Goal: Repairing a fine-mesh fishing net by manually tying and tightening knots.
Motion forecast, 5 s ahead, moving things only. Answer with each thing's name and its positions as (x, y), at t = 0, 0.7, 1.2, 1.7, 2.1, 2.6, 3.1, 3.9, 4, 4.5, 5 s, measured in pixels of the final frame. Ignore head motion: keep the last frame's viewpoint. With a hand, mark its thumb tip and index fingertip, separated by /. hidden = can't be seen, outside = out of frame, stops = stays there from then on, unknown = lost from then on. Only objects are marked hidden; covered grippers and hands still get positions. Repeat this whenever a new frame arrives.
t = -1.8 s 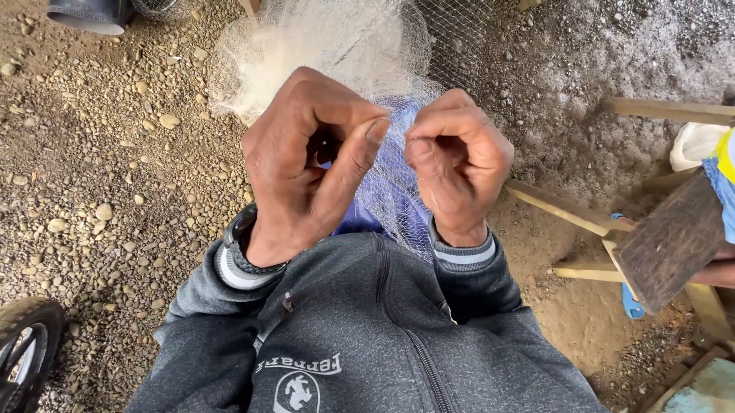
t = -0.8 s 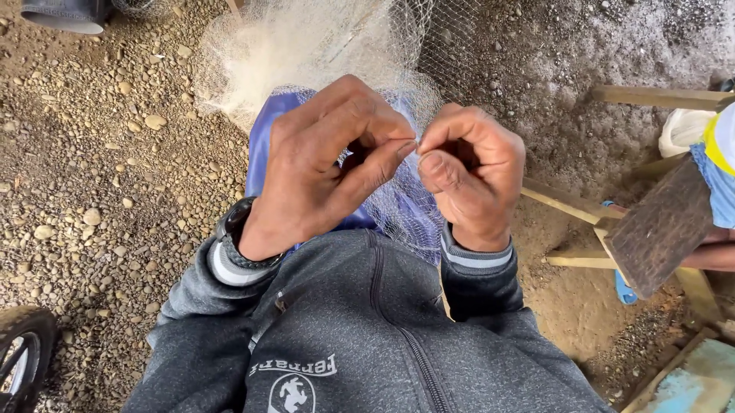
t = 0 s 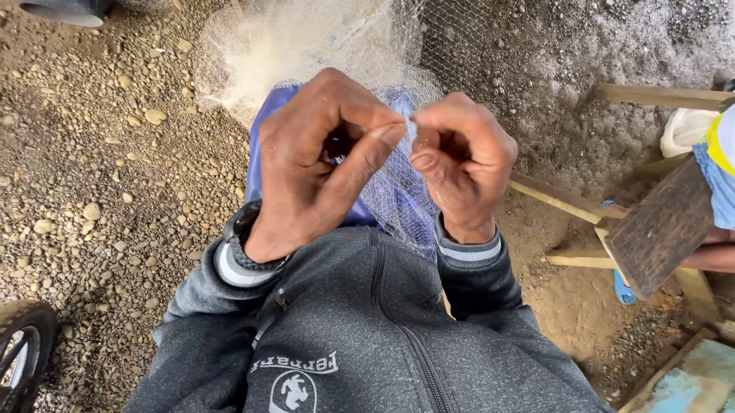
white fine-mesh fishing net: (362, 55) (356, 51) (360, 55) (354, 57) (358, 58) (363, 56) (363, 57) (349, 52) (353, 54) (356, 57) (347, 56)
left hand: (398, 130)/(390, 136) (424, 154)/(429, 113) (406, 132)/(400, 134) (404, 140)/(401, 139) (406, 139)/(401, 139) (399, 129)/(392, 133) (382, 118)/(371, 127) (419, 165)/(437, 109) (419, 154)/(426, 115) (399, 132)/(398, 128) (396, 135)/(389, 134)
right hand: (415, 155)/(413, 134) (432, 140)/(430, 138) (421, 149)/(424, 142) (419, 153)/(417, 151) (415, 153)/(414, 153) (417, 120)/(415, 119) (507, 101)/(446, 101) (423, 143)/(420, 140) (425, 142)/(421, 139) (417, 148)/(418, 142) (412, 152)/(411, 148)

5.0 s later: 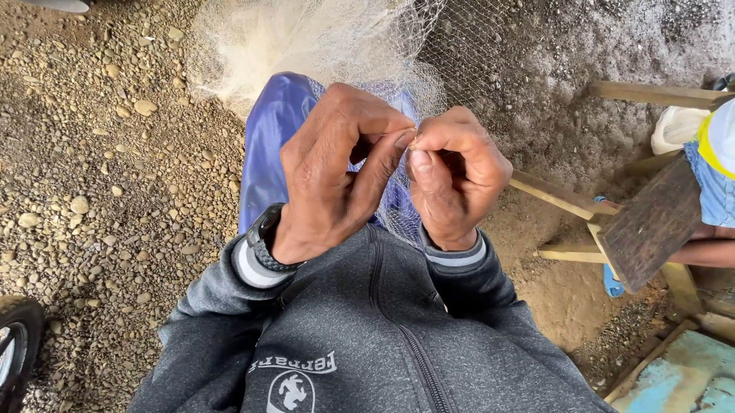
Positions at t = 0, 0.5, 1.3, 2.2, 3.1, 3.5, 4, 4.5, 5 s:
white fine-mesh fishing net: (357, 52) (358, 53) (365, 53) (350, 50) (350, 54) (353, 51) (336, 48) (345, 50) (364, 54)
left hand: (408, 134)/(401, 134) (407, 130)/(399, 132) (399, 133)/(393, 136) (425, 168)/(439, 112) (404, 136)/(396, 145) (361, 112)/(350, 123) (397, 158)/(393, 123) (413, 167)/(429, 130) (425, 146)/(425, 135)
right hand: (420, 151)/(419, 146) (420, 149)/(412, 147) (515, 97)/(462, 106) (429, 144)/(430, 142) (415, 154)/(415, 154) (412, 135)/(408, 117) (415, 144)/(410, 142) (432, 154)/(428, 151) (449, 149)/(441, 148)

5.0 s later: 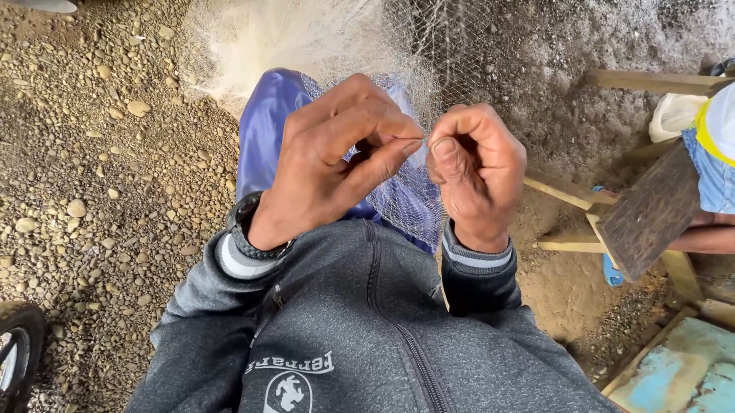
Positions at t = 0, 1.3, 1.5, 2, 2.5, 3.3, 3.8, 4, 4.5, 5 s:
left hand: (417, 142)/(417, 130) (392, 141)/(389, 139) (391, 141)/(388, 139) (355, 114)/(346, 120) (409, 151)/(410, 120) (392, 132)/(385, 135) (379, 116)/(368, 125) (374, 128)/(364, 128) (402, 147)/(397, 118) (401, 136)/(392, 144)
right hand: (443, 144)/(435, 143) (407, 154)/(405, 151) (404, 154)/(404, 153) (408, 124)/(402, 124) (430, 140)/(422, 137) (407, 149)/(402, 148) (410, 146)/(411, 127) (414, 137)/(407, 135) (411, 141)/(411, 139) (413, 152)/(410, 151)

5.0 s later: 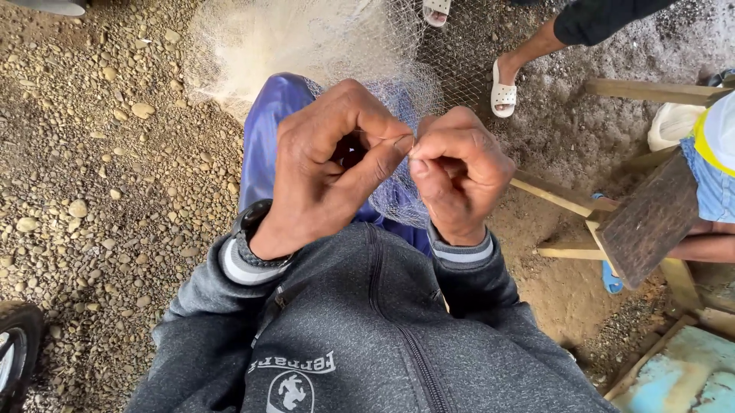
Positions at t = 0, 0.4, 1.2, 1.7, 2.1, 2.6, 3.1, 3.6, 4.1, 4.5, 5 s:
white fine-mesh fishing net: (356, 52) (355, 54) (358, 53) (350, 52) (349, 54) (349, 56) (347, 53) (353, 43) (371, 54) (363, 50) (365, 53)
left hand: (409, 139)/(400, 146) (408, 147)/(399, 154) (412, 141)/(403, 156) (391, 133)/(385, 143) (395, 139)/(385, 144) (402, 149)/(394, 150) (371, 122)/(359, 128) (370, 113)/(363, 114) (393, 120)/(385, 119) (389, 121)/(383, 116) (391, 124)/(384, 124)
right hand: (419, 155)/(416, 154) (419, 162)/(410, 158) (440, 110)/(426, 128) (408, 137)/(407, 127) (412, 153)/(412, 147) (407, 158)/(411, 163) (406, 151)/(409, 120) (409, 137)/(399, 119) (437, 142)/(428, 146) (396, 174)/(409, 126) (414, 145)/(409, 138)

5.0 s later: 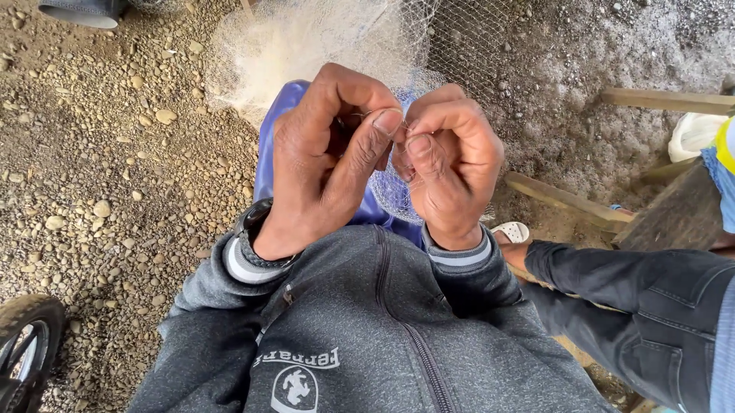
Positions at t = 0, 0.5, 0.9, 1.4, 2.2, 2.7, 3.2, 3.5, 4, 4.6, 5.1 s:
white fine-mesh fishing net: (371, 53) (367, 54) (370, 56) (376, 58) (364, 58) (360, 60) (358, 62) (354, 60) (354, 61) (343, 63) (345, 65)
left hand: (394, 118)/(388, 119) (359, 116)/(398, 89) (392, 123)/(390, 126) (387, 115)/(386, 117) (393, 128)/(387, 129) (392, 140)/(391, 138) (392, 139)/(391, 134) (385, 132)/(381, 128) (389, 137)/(388, 137) (393, 150)/(385, 149) (395, 160)/(386, 158)
right hand: (417, 140)/(414, 135) (419, 138)/(413, 136) (410, 140)/(406, 136) (403, 143)/(404, 129) (406, 136)/(404, 134) (412, 159)/(408, 155) (409, 162)/(406, 158) (419, 140)/(411, 136) (417, 147)/(411, 144) (412, 146)/(411, 151) (416, 153)/(413, 162)

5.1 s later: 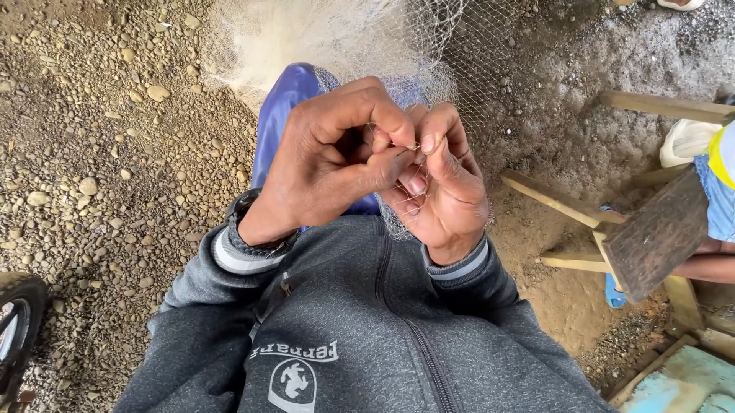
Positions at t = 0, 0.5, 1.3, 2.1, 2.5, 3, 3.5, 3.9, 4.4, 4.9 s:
white fine-mesh fishing net: (367, 46) (358, 40) (381, 42) (382, 35) (389, 33) (404, 43) (400, 41) (397, 39) (393, 38) (396, 22)
left hand: (413, 150)/(405, 148) (390, 122)/(414, 81) (418, 120)/(411, 125) (422, 143)/(418, 141) (432, 136)/(425, 131) (439, 145)/(434, 149) (432, 138)/(424, 141) (429, 136)/(426, 139) (404, 112)/(399, 110) (471, 160)/(501, 91)
right hand: (436, 144)/(431, 153) (440, 117)/(430, 131) (434, 145)/(430, 140) (426, 149)/(426, 156) (464, 148)/(451, 111) (496, 100)/(477, 118) (451, 133)/(442, 126) (477, 110)/(468, 110) (439, 135)/(434, 117) (486, 135)/(478, 134)

